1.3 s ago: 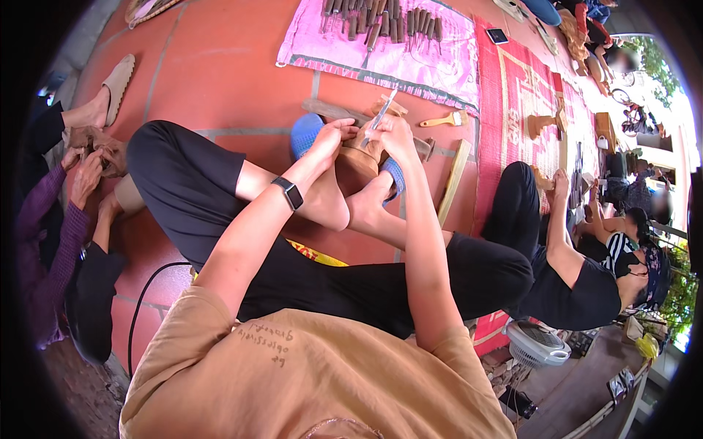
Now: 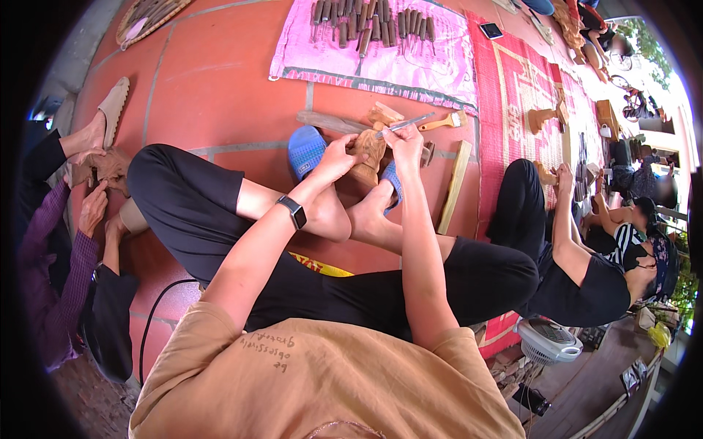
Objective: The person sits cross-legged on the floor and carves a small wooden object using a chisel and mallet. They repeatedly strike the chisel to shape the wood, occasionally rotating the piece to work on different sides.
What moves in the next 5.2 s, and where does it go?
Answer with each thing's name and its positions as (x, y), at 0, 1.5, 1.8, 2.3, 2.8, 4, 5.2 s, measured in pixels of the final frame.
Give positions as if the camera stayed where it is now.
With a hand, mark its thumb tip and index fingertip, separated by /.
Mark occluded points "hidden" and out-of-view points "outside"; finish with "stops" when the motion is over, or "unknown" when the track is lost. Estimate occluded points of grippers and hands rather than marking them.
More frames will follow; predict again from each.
thin metal chisel: (408, 123) (387, 108) (383, 108) (384, 103) (384, 113) (394, 112) (394, 117)
left hand: (366, 156)/(358, 135) (365, 154)/(359, 136) (365, 156)/(359, 136) (365, 154)/(359, 136) (358, 139)/(361, 134) (341, 128)/(350, 126) (358, 149)/(364, 137)
right hand: (385, 128)/(391, 126) (377, 121)/(381, 113) (372, 123)/(377, 112) (374, 115)/(381, 109) (374, 120)/(380, 109) (379, 122)/(383, 116) (383, 121)/(383, 109)

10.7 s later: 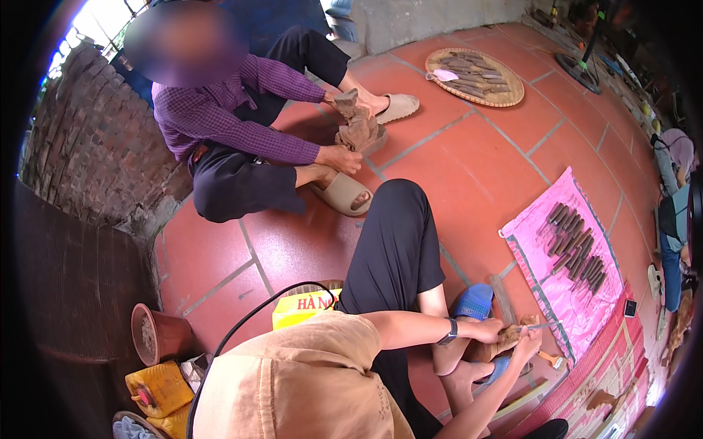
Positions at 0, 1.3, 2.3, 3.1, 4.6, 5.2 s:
thin metal chisel: (537, 326) (538, 324) (534, 325) (533, 322) hidden (536, 344)
right hand: (526, 327)/(533, 321) (526, 328)/(532, 323) (524, 327)/(531, 324) (527, 326)/(534, 321) (506, 343)/(509, 342) (521, 339)/(524, 337)

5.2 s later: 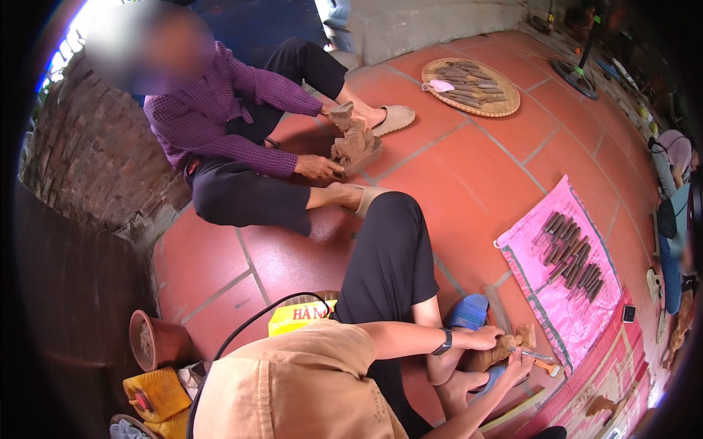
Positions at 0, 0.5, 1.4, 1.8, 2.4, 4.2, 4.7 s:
thin metal chisel: (533, 353) (532, 353) (530, 359) (526, 360) (521, 362) (527, 361) (522, 350)
left hand: (493, 340)/(504, 334) (509, 339)/(506, 335) (480, 372)/(508, 329) stops
right hand: (517, 348)/(521, 347) (516, 349)/(519, 348) (510, 356)/(515, 353) (507, 353)/(510, 352) (506, 350)/(508, 354) (526, 354)/(524, 353) (507, 346)/(510, 346)

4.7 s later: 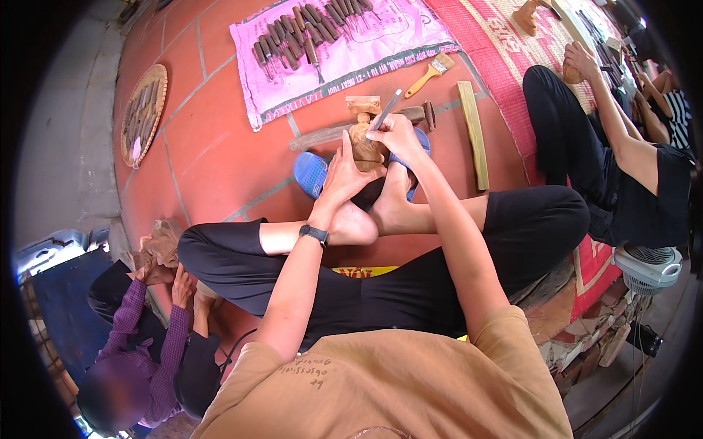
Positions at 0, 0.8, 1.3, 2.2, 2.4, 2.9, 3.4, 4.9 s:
thin metal chisel: (384, 112) (393, 105) (394, 103) (398, 105) (386, 106) (394, 107) (389, 108) (391, 113)
right hand: (372, 130)/(373, 126) (376, 118)/(378, 117) (379, 115)/(380, 114) (380, 116)/(379, 114) (375, 117)/(376, 117) (375, 125)/(376, 123) (372, 132)/(373, 129) (375, 135)/(377, 130)

